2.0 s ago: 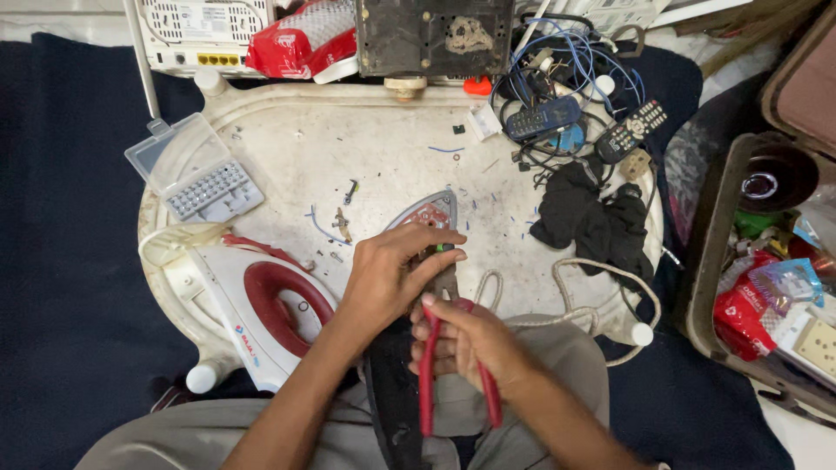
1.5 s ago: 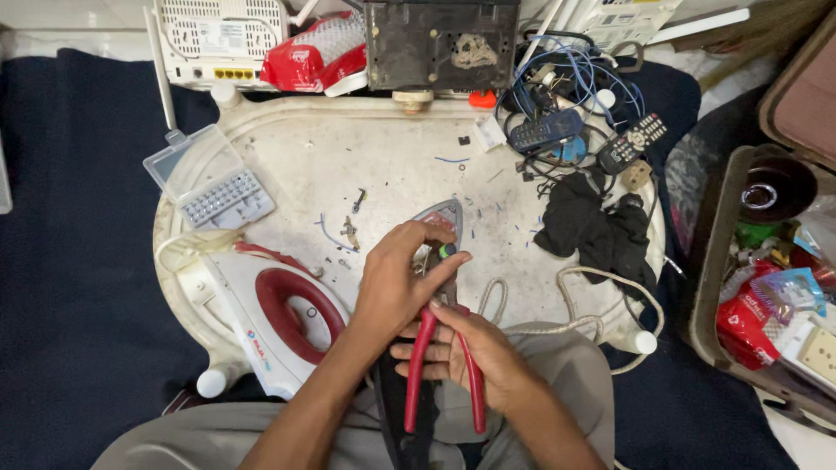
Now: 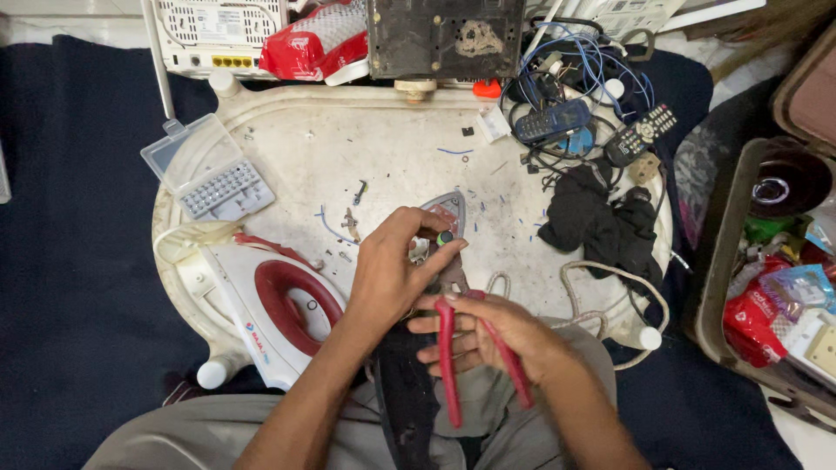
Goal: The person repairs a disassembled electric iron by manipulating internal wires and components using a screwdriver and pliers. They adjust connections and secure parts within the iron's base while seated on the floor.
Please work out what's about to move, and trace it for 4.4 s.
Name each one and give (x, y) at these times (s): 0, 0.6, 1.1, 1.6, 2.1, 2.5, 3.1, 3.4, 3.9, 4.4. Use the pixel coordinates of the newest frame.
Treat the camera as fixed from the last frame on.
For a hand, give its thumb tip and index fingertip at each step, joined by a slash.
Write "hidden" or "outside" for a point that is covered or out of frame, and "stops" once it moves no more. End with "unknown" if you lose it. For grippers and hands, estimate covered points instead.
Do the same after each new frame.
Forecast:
red-handled pliers: (466, 321) (476, 319) (458, 323) (494, 306) (450, 328) (449, 329) (448, 314) (472, 319) (465, 309) (459, 303)
green-handled screwdriver: (444, 239) (448, 243) (448, 243) (450, 241) (451, 244) (449, 248) (425, 233) (428, 233) (437, 225) (433, 223)
metal iron soleplate with wiring: (431, 238) (428, 235) (429, 234) (435, 235) (436, 239) (437, 241) (416, 229) stops
left hand: (460, 246)/(439, 227) (460, 252)/(452, 233) (468, 249)/(443, 232) (468, 247)/(448, 232) (466, 253)/(454, 233) (469, 257)/(456, 235) (443, 237)/(423, 220) (446, 239)/(423, 223) (444, 224)/(422, 209) (443, 225)/(420, 213)
right hand: (457, 295)/(424, 307) (450, 304)/(443, 314) (447, 299)/(429, 312) (478, 289)/(455, 315) (440, 298)/(425, 316) (444, 301)/(426, 316) (436, 285)/(408, 303) (456, 299)/(429, 309) (451, 296)/(424, 294) (440, 290)/(429, 300)

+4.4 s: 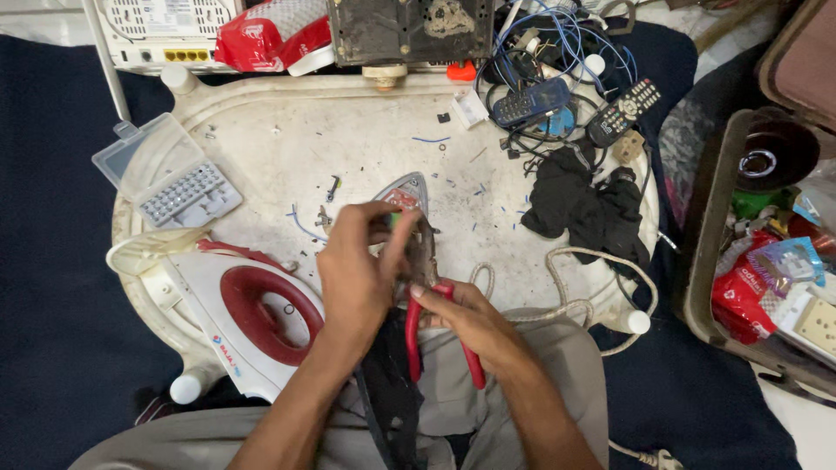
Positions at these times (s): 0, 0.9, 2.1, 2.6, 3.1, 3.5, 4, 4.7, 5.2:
red-handled pliers: (435, 304) (433, 286) (442, 286) (433, 289) stops
green-handled screwdriver: (402, 221) (405, 215) (414, 208) (421, 251) (422, 254) (447, 260) (437, 268) (441, 260) (433, 264)
metal iron soleplate with wiring: (400, 226) (400, 226) (400, 226) (400, 226) (400, 226) (400, 226) (378, 242) (380, 243) (384, 238)
left hand: (413, 223)/(388, 211) (403, 224)/(379, 214) (367, 208)/(364, 204) (423, 270)/(407, 252) (406, 288)/(403, 263) (362, 262)/(358, 254) (387, 289)/(395, 262) (375, 276)/(370, 249) (387, 288)/(386, 275)
right hand: (417, 288)/(408, 298) (421, 282)/(421, 280) (431, 283)/(445, 270) (439, 242)/(425, 234) (433, 248)/(423, 249) (445, 254)/(433, 248) (434, 276)/(436, 244) (428, 272)/(422, 237) (413, 283)/(414, 247)

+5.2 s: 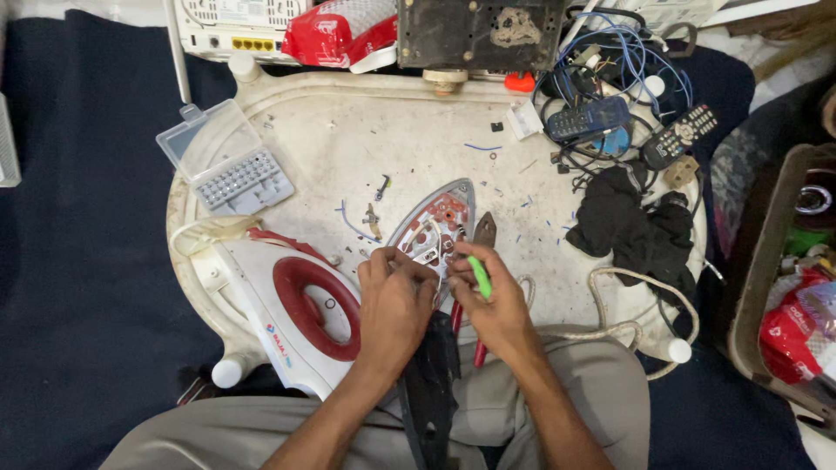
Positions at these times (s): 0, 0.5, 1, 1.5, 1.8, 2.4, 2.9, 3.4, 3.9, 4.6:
green-handled screwdriver: (474, 265) (479, 265) (483, 257) (479, 266) (477, 275) (478, 259) (477, 260) (467, 257) (468, 259) (461, 249)
left hand: (429, 285)/(429, 272) (436, 292)/(435, 277) (428, 280)/(428, 276) (431, 295)/(433, 284) (401, 259)/(402, 258) (397, 263)/(404, 250) (398, 260)/(406, 240) (421, 266)/(425, 239) (419, 253)/(416, 240) (409, 250)/(403, 252)
right hand: (452, 282)/(456, 247) (459, 285)/(461, 247) (485, 261)/(470, 245) (470, 272)/(466, 250) (454, 274)/(459, 258) (472, 269)/(468, 243) (474, 275)/(457, 250) (437, 264)/(438, 252) (438, 270)/(439, 251) (437, 283)/(437, 252)

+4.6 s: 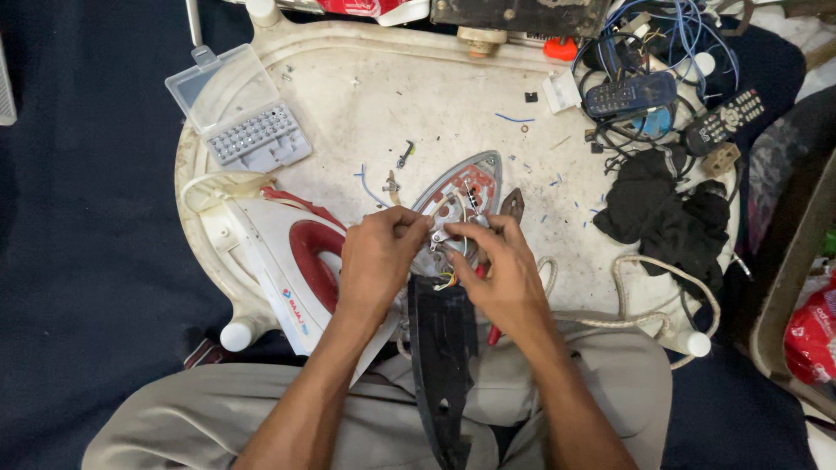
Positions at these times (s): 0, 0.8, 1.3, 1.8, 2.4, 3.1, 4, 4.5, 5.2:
left hand: (427, 222)/(419, 223) (431, 237)/(426, 231) (427, 237)/(423, 232) (426, 241)/(427, 231) (432, 236)/(430, 231) (432, 237)/(435, 235) (428, 233)/(423, 230) (422, 236)/(419, 228) (419, 236)/(419, 229)
right hand: (455, 259)/(457, 226) (448, 253)/(447, 225) (457, 255)/(455, 232) (445, 251)/(450, 231) (452, 246)/(452, 227) (447, 249)/(450, 234) (442, 253)/(451, 241) stops

